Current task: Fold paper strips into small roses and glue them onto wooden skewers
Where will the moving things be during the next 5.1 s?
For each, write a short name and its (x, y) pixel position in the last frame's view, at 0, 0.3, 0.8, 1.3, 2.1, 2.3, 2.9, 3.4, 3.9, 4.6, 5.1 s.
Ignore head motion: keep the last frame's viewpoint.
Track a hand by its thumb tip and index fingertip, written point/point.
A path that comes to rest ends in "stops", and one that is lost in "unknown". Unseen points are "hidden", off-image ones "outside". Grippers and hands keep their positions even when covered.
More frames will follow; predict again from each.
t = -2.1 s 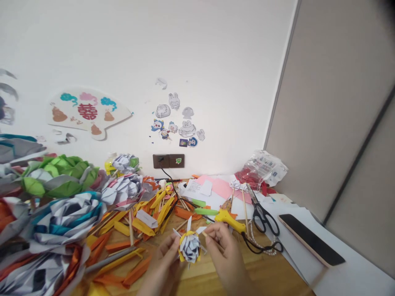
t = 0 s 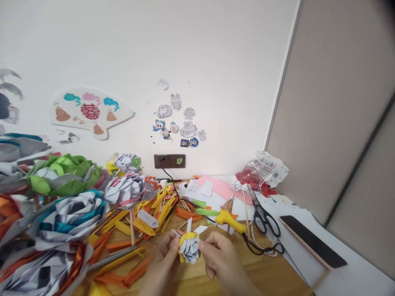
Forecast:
small white and yellow paper rose: (190, 247) (188, 248) (190, 253) (194, 255) (185, 237) (187, 240) (186, 245) (187, 246) (187, 247) (185, 239) (188, 239)
short wooden skewer: (214, 243) (215, 242) (212, 246) (215, 250) (210, 246) (211, 247) hidden hidden hidden (205, 252) (207, 250)
left hand: (184, 236)/(185, 238) (185, 239)/(185, 238) (186, 238)/(186, 240) (187, 240)/(188, 244) (180, 238)/(173, 236) (182, 239)/(175, 237) (183, 237)/(179, 239) (183, 237)/(179, 241) (187, 243)/(184, 241) (178, 232)/(174, 239) (180, 235)/(176, 241)
right hand: (197, 239)/(207, 252) (204, 239)/(206, 241) (203, 244)/(204, 245) (205, 241)/(207, 253) (203, 241)/(202, 243) (202, 243)/(202, 243) (197, 250)/(204, 257) (194, 257)/(200, 254) (193, 257)/(198, 263) (193, 254)/(197, 256) (191, 248)/(201, 251)

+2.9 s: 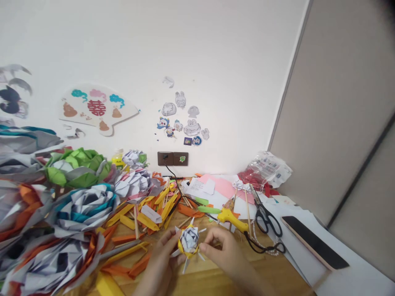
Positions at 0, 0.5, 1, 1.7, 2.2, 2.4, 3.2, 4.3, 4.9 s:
small white and yellow paper rose: (189, 240) (190, 241) (191, 243) (189, 235) (191, 234) (191, 234) (195, 230) (198, 233) (193, 237)
short wooden skewer: hidden hidden hidden (207, 248) (210, 245) (209, 244) (209, 246) hidden (214, 235)
left hand: (186, 232)/(183, 234) (186, 232)/(182, 236) (190, 239)/(187, 237) (182, 228)/(177, 234) (184, 231)/(179, 236) (185, 232)/(181, 237) (189, 233)/(182, 242) (192, 237)/(185, 246) (187, 230)/(183, 234)
right hand: (200, 245)/(207, 252) (197, 252)/(202, 249) (197, 251)/(201, 258) (196, 250)/(200, 251) (195, 243)/(204, 246) (196, 243)/(203, 243) (198, 243)/(200, 247) (206, 241)/(198, 241) (214, 236)/(209, 233)

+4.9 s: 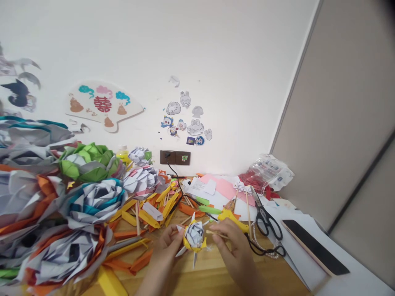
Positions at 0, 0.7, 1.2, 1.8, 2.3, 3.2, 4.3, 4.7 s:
small white and yellow paper rose: (195, 236) (196, 238) (194, 242) (194, 246) (193, 248) (195, 243) (195, 247) (195, 247)
short wooden skewer: (217, 234) (210, 246) hidden hidden hidden (214, 233) hidden hidden
left hand: (190, 228)/(185, 232) (191, 229)/(186, 235) (192, 236)/(187, 237) (193, 238)/(189, 238) (195, 239)/(189, 240) (192, 231)/(187, 235) stops
right hand: (217, 236)/(211, 233) (207, 247)/(200, 245) (200, 259)/(192, 258) (206, 249)/(198, 251) (202, 250)/(198, 256) (217, 236)/(210, 231) (209, 240)/(204, 244) (208, 244)/(203, 246)

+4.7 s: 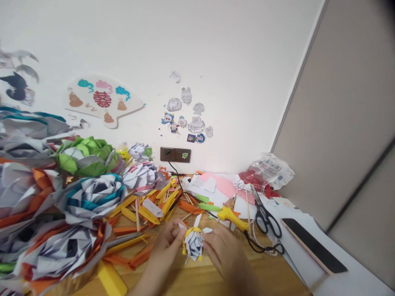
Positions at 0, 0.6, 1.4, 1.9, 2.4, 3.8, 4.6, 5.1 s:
small white and yellow paper rose: (194, 243) (194, 243) (194, 246) (196, 242) (195, 239) (199, 249) (200, 251) (200, 273)
short wooden skewer: hidden hidden hidden hidden (215, 244) (213, 239) (218, 236) hidden
left hand: (189, 227)/(184, 232) (189, 227)/(184, 232) (190, 227)/(185, 235) (190, 226)/(184, 234) (188, 225)/(183, 232) (194, 233)/(186, 241) (194, 233)/(188, 241) (201, 244)/(194, 250)
right hand: (208, 241)/(202, 243) (208, 240)/(203, 240) (209, 245)/(203, 244) (212, 238)/(206, 234) (208, 242)/(207, 241) (208, 238)/(207, 241) (209, 235)/(208, 239) (198, 258)/(202, 266)

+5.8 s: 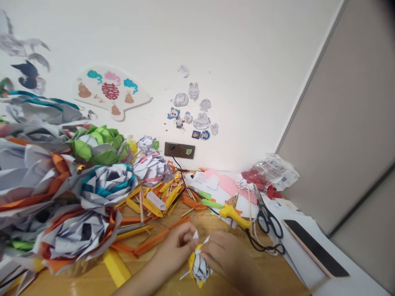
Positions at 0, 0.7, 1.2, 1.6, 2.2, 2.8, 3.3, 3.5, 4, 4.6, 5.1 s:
small white and yellow paper rose: (200, 266) (199, 224) (201, 223) (201, 223) (199, 223) (200, 230) (200, 232) (200, 231) (200, 232) (198, 228) (200, 227)
short wooden skewer: hidden (216, 233) (216, 231) (215, 229) (215, 227) (214, 234) (212, 235) (211, 236) (209, 238) (212, 231) hidden
left hand: (204, 239)/(195, 243) (193, 219)/(184, 225) (194, 221)/(185, 228) (196, 224)/(186, 230) (193, 219)/(186, 223) (195, 223)/(187, 228) (196, 224)/(188, 230) (195, 224)/(187, 230) (196, 224)/(187, 230) (193, 221)/(185, 227) (195, 220)/(185, 226)
right hand: (202, 253)/(205, 261) (214, 230)/(208, 225) (210, 232)/(202, 229) (209, 237)/(201, 230) (213, 230)/(209, 224) (211, 236)/(205, 234) (213, 235)/(208, 241) (212, 237)/(206, 244) (208, 242)/(203, 248) (212, 234)/(205, 225) (213, 232)/(204, 230)

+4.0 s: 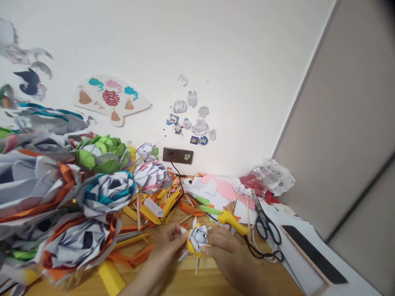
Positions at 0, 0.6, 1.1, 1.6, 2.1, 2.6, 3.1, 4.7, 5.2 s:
small white and yellow paper rose: (198, 239) (197, 236) (198, 235) (198, 236) (194, 228) (197, 231) (190, 239) (189, 239) (190, 242)
short wooden skewer: (207, 245) (210, 238) hidden hidden hidden (217, 232) (210, 232) hidden hidden
left hand: (194, 231)/(185, 238) (191, 228)/(183, 234) (193, 227)/(183, 234) (194, 228)/(184, 236) (187, 223)/(181, 223) (190, 230)/(184, 228) (199, 251)/(191, 224) (192, 251)/(192, 233) (193, 253)/(195, 231)
right hand: (206, 250)/(201, 256) (210, 241)/(204, 232) (211, 239)/(202, 238) (209, 246)/(199, 239) (223, 237)/(211, 231) (211, 229)/(206, 228) (205, 234)/(201, 235) unknown

